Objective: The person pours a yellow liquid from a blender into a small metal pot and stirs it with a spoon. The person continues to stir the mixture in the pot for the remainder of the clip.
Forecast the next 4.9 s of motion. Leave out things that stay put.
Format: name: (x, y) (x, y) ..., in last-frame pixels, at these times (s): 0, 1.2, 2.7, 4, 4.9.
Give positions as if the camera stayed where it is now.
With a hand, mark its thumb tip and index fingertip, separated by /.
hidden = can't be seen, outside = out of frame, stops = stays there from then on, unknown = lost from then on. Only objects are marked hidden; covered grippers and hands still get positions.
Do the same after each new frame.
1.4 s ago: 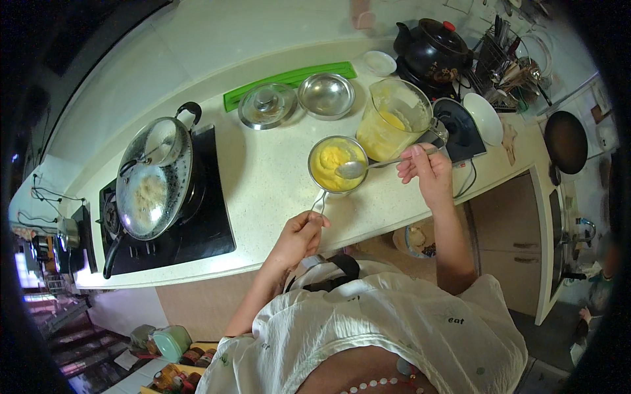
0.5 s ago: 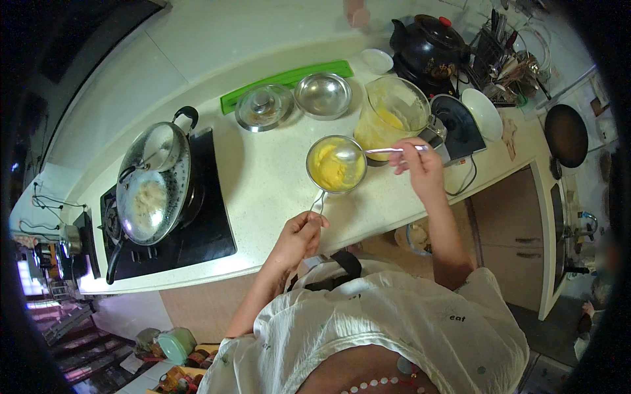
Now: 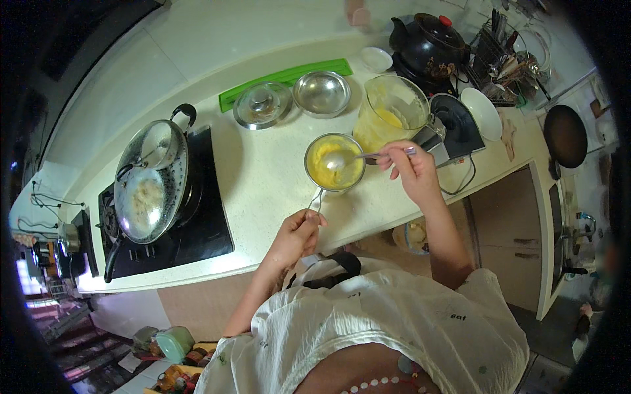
long metal spoon: (367, 156) (377, 157) (377, 163) (372, 181) (371, 190)
right hand: (398, 153)/(389, 155) (401, 145)/(392, 149) (401, 173)/(393, 166) (397, 192)/(387, 186) (397, 208)/(393, 199)

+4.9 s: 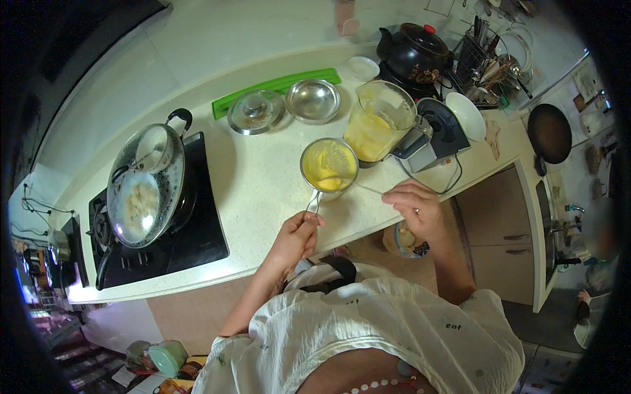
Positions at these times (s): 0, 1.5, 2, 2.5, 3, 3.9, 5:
long metal spoon: (365, 187) (365, 168) (357, 184) (357, 177) (385, 182) (448, 244) (455, 183)
left hand: (315, 217)/(322, 225) (316, 218)/(323, 226) (318, 219)/(324, 226) (309, 214)/(321, 222) (274, 207)/(287, 219) (270, 205)/(272, 212) (283, 185)/(288, 190)
right hand: (390, 203)/(386, 195) (397, 175)/(387, 172) (393, 179)/(379, 182) (399, 182)/(386, 181) (431, 197)/(417, 193) (448, 252)/(447, 250) (488, 215)/(482, 209)

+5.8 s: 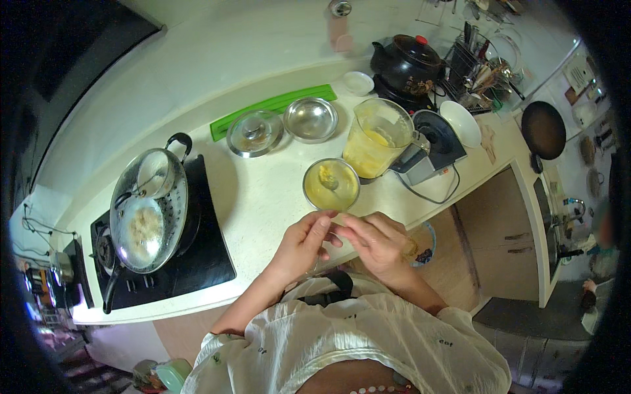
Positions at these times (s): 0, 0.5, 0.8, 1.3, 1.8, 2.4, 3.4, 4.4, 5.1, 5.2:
long metal spoon: (341, 202) (317, 213) (306, 207) (297, 203) (297, 194) (295, 194) (304, 192) (308, 186) (308, 195) (307, 192)
clear blender jug with handle: (378, 138) (378, 138) (377, 140) (375, 142) (401, 177) (387, 182) (381, 183) stops
left hand: (325, 219)/(336, 220) (314, 225)/(323, 221) (297, 231)/(305, 223) (287, 229)/(288, 216) (282, 218)/(284, 207) (279, 217)/(284, 202) (290, 208)/(292, 198) stops
right hand: (347, 230)/(348, 215) (370, 230)/(377, 203) (406, 156)/(416, 137) (404, 150)/(414, 146) (431, 164)/(443, 153) (399, 171)/(420, 153) stops

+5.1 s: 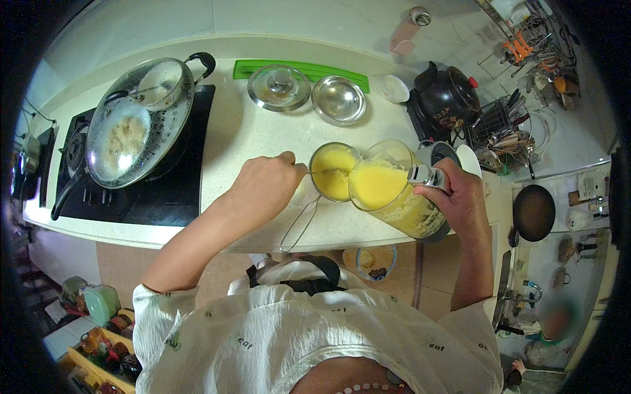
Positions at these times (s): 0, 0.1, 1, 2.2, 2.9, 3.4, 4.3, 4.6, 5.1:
left hand: (288, 180)/(297, 173) (287, 176)/(297, 168) (281, 187)/(292, 177) (293, 178)/(298, 171) (281, 192)/(291, 181) (292, 174)/(300, 167) (284, 185)/(294, 176) (293, 173)/(300, 166) (277, 182)/(289, 174)

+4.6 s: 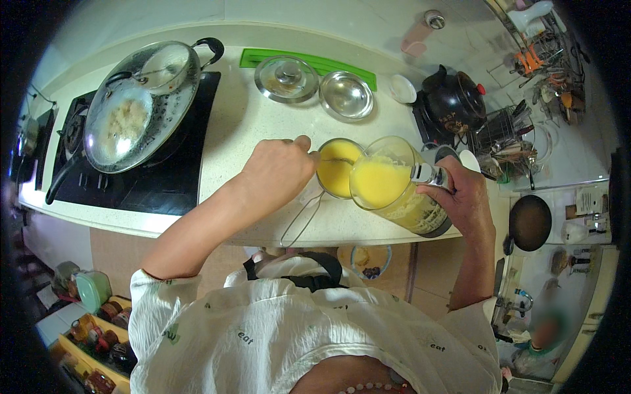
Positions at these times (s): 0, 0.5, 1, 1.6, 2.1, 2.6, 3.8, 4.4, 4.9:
long metal spoon: (323, 160) (313, 168) (318, 166) (320, 154) (317, 172) (323, 160) (324, 154) (319, 164) (320, 169)
clear blender jug with handle: (399, 186) (399, 186) (399, 188) (399, 184) (403, 186) (403, 185) (404, 185) (409, 191) (415, 189)
left hand: (298, 167)/(305, 160) (281, 175)/(294, 167) (288, 171)/(300, 165) (290, 161)/(300, 153) (286, 179)/(297, 172) (297, 167)/(302, 162) (298, 163)/(304, 157) (290, 171)/(297, 165) (290, 175)/(298, 170)
right hand: (419, 190)/(440, 176) (418, 189)/(439, 175) (420, 192)/(440, 179) (419, 190)/(441, 177) (423, 190)/(444, 177) (422, 190)/(442, 176) (430, 188)/(450, 175) (440, 198)/(456, 185) (452, 199)/(463, 193)

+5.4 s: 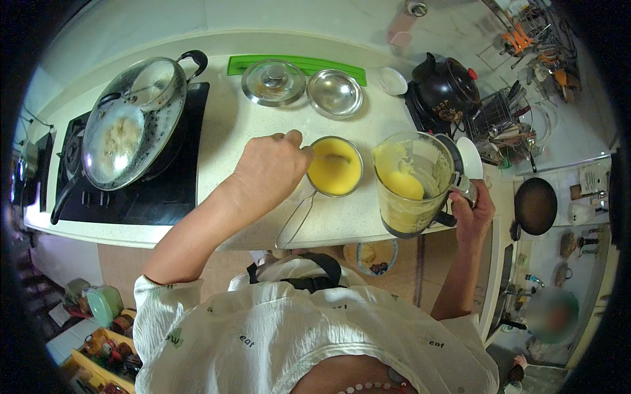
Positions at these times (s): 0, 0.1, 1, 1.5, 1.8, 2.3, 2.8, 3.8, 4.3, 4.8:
long metal spoon: (318, 155) (319, 152) (313, 164) (312, 157) (312, 157) (303, 174) (314, 160) (304, 175) stops
clear blender jug with handle: (411, 182) (412, 180) (404, 178) (400, 188) (398, 183) (398, 182) (398, 183) (394, 182) (398, 182) (398, 179)
left hand: (291, 161)/(297, 157) (290, 160)/(297, 154) (281, 169)/(292, 162) (279, 167)/(292, 157) (286, 168)/(292, 161) (272, 180)/(284, 172) (287, 164)/(297, 158) (274, 178)/(283, 172) stops
right hand: (449, 192)/(460, 187) (450, 192)/(460, 186) (435, 201)/(450, 192) (424, 188)/(447, 174) (422, 182)/(445, 168) (424, 186)/(446, 168) (422, 187)/(443, 168) (418, 189)/(438, 171) (408, 183)/(432, 166) (408, 179)/(432, 161)

